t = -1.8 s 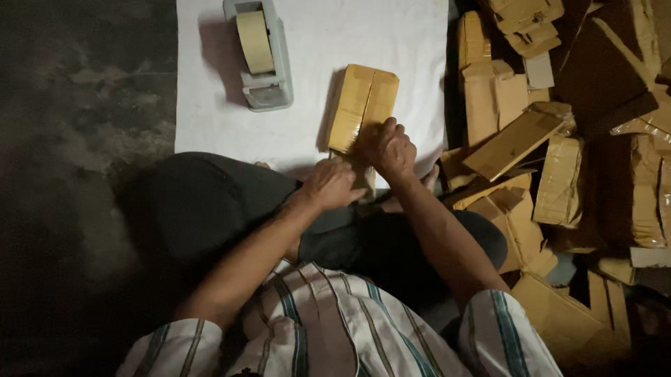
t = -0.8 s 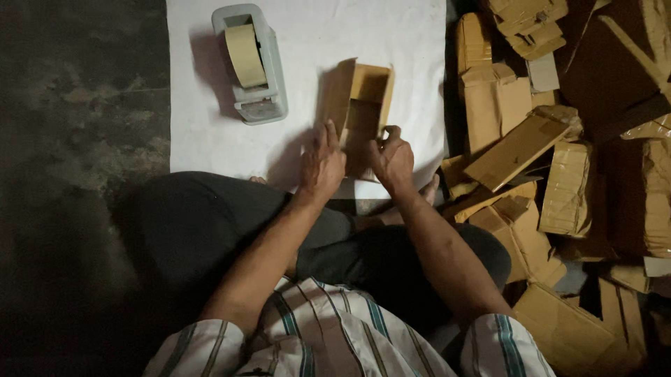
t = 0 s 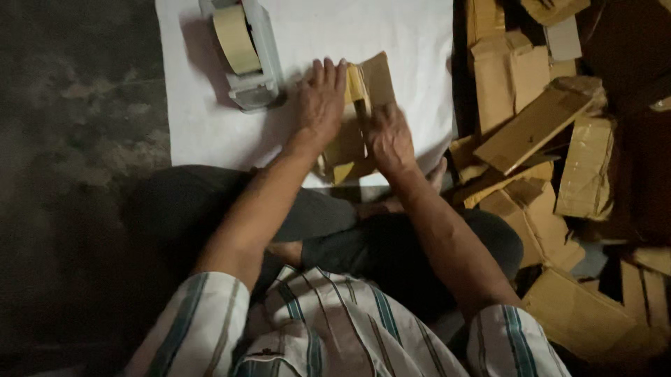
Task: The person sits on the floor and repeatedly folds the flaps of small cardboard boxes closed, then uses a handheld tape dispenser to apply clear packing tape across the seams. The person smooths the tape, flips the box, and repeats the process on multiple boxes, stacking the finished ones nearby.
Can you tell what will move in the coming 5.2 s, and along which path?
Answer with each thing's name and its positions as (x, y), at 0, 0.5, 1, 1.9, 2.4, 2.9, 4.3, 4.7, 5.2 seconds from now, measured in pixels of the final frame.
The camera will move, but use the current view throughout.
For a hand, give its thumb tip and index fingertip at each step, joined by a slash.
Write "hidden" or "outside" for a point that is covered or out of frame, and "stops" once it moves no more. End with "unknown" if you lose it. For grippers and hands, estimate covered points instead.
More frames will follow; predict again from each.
small brown cardboard box: (354, 120) (359, 132) (359, 133) (360, 134) (360, 134) (359, 131) (365, 123) (369, 123) (367, 128)
left hand: (327, 106)/(340, 60) (351, 102)/(344, 81) (355, 112)/(349, 81) (358, 115)/(346, 84) (355, 120)/(355, 74) (379, 129)/(372, 115) (383, 120)/(369, 126) (385, 121)/(374, 137) (354, 156)/(344, 125)
right hand: (373, 131)/(366, 113) (352, 146)/(349, 120) (352, 160)/(348, 131) (351, 144)/(352, 129) (373, 159)/(372, 147) (388, 132)/(392, 135) (395, 130)/(391, 127) (397, 129)/(399, 123) (391, 130)/(408, 122)

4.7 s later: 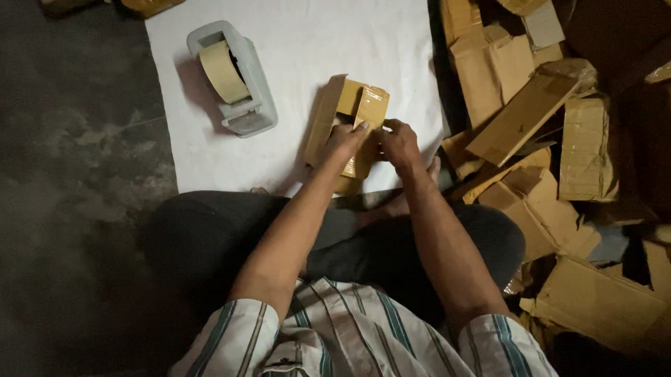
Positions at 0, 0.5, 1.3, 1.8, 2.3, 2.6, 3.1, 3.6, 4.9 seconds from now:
small brown cardboard box: (351, 129) (347, 134) (346, 133) (346, 136) (343, 142) (350, 140) (352, 136) (365, 132) (374, 140)
left hand: (367, 124)/(360, 141) (337, 165)/(321, 136) (312, 153)/(300, 145) (300, 157)/(298, 159) (321, 174)/(284, 150) (317, 175)/(288, 150) (321, 172)/(322, 167) (325, 168)/(325, 175) (368, 196)/(324, 138)
right hand: (378, 131)/(381, 124) (374, 132)/(390, 122) (348, 170)/(342, 157) (336, 169)/(337, 165) (342, 171)/(335, 153) (327, 165)/(328, 154) (332, 140)/(326, 155) (330, 158)/(330, 153) (342, 159)/(345, 149)

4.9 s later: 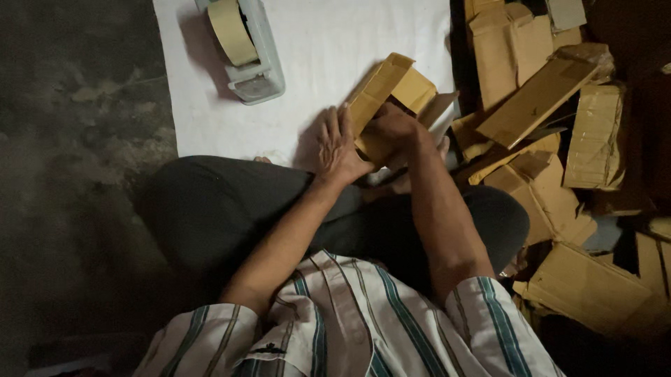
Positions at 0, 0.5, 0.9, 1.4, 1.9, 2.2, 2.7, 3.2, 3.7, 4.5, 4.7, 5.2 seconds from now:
small brown cardboard box: (393, 110) (386, 110) (385, 107) (386, 101) (386, 93) (387, 99) (387, 100) (371, 83) (353, 81) (346, 74) (349, 67) (349, 65)
left hand: (382, 167)/(342, 104) (366, 154)/(358, 103) (386, 162)/(358, 103) (364, 145)/(377, 100) (376, 121)/(378, 70) (372, 131)/(386, 83) (373, 138)/(395, 95) (363, 125)/(363, 66) (338, 141)/(354, 78) (347, 99)/(342, 73) (342, 96)/(341, 70) (347, 106)/(342, 70)
right hand: (359, 127)/(361, 117) (418, 115)/(445, 110) (382, 123)/(431, 101) (384, 121)/(408, 115) (392, 116)/(395, 124) (388, 121)/(401, 123) (391, 116)/(408, 116) (383, 107)/(380, 94) (388, 94)/(406, 76) (261, 62)/(280, 65) (260, 58)/(273, 64) (253, 49)/(267, 55)

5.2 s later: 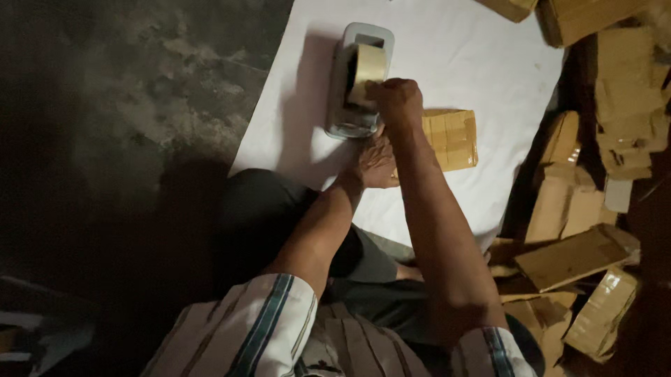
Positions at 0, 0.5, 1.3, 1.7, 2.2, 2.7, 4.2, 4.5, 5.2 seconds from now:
small brown cardboard box: (432, 141) (433, 136) (434, 133) (435, 133) (435, 135) (443, 131) (439, 130) stops
gray tape dispenser with tape roll: (361, 81) (362, 76) (351, 88) (349, 89) (346, 99) stops
strip of clear tape: hidden hidden (358, 138) (356, 144) (354, 152) hidden (444, 125) (449, 121) (445, 128)
left hand: (411, 172)/(422, 141) (412, 169)/(424, 136) (421, 172)/(431, 129) (422, 163)/(432, 127) (421, 156)/(437, 127) (417, 167)/(434, 128) (415, 170)/(437, 132) (421, 166)/(429, 134) (417, 171)/(437, 130)
right hand: (369, 85)/(373, 94) (367, 86)/(375, 107) (367, 151)/(364, 156) (359, 154)/(360, 156) (363, 165)/(364, 171) (368, 141)/(405, 104) (469, 127)/(496, 107) (474, 122)/(498, 100) (460, 129)/(488, 109)

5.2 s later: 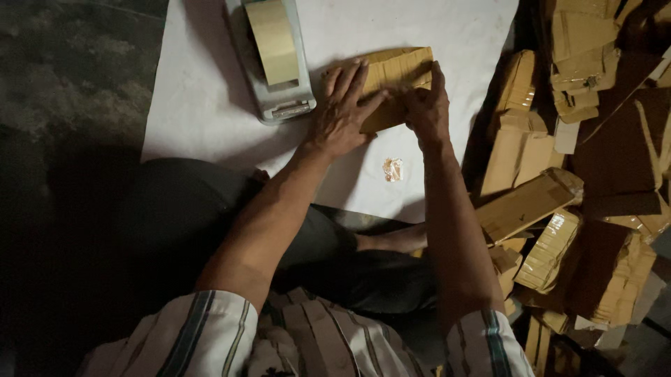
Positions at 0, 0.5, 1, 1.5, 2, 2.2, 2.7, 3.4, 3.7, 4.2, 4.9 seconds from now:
small brown cardboard box: (382, 92) (378, 93) (379, 93) (385, 92) (385, 90) (386, 90) (389, 92) (398, 100) (401, 132) (389, 113) (384, 98)
left hand: (364, 138)/(382, 91) (352, 117)/(382, 81) (359, 107)/(373, 83) (362, 135)/(372, 71) (360, 140)/(366, 61) (361, 134)/(370, 59) (366, 141)/(375, 55) (367, 146)/(383, 67) (382, 132)/(379, 116) (356, 71)/(323, 46) (349, 98)/(330, 59)
right hand: (405, 89)/(434, 64) (392, 82)/(433, 58) (420, 78)/(458, 68) (359, 126)/(391, 82) (364, 128)/(387, 82) (360, 135)/(381, 89) (354, 125)/(375, 80) (424, 120)/(456, 100) (435, 144)/(454, 104) (462, 98)/(473, 92) (427, 123)/(435, 107)

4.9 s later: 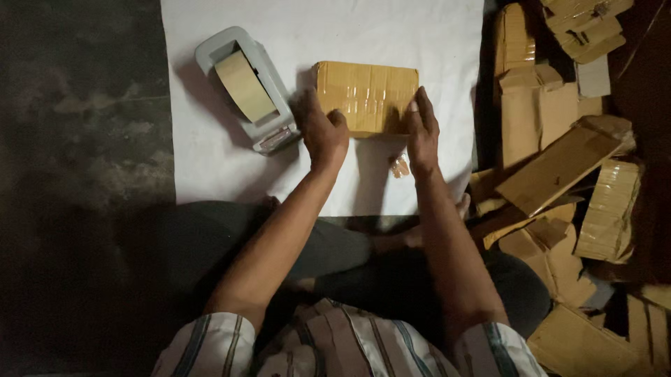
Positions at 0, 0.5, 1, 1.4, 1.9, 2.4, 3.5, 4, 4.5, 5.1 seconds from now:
small brown cardboard box: (366, 99) (368, 95) (366, 93) (364, 97) (379, 92) (375, 87) (381, 91) (378, 94) (382, 92) (384, 119)
left hand: (336, 112)/(307, 87) (334, 102)/(314, 69) (334, 106)/(311, 76) (324, 100)/(306, 72) (360, 141)/(360, 49) (358, 135)/(362, 53) (365, 133)/(357, 43) (365, 134)/(362, 52) (318, 56)/(319, 54) (344, 113)/(315, 107)
right hand: (413, 106)/(421, 88) (407, 106)/(426, 78) (400, 99)/(423, 73) (338, 123)/(346, 81) (379, 133)/(417, 63) (382, 128)/(392, 48) (372, 136)/(388, 78) (394, 109)/(421, 64) (472, 77)/(455, 56) (449, 87)/(434, 79)

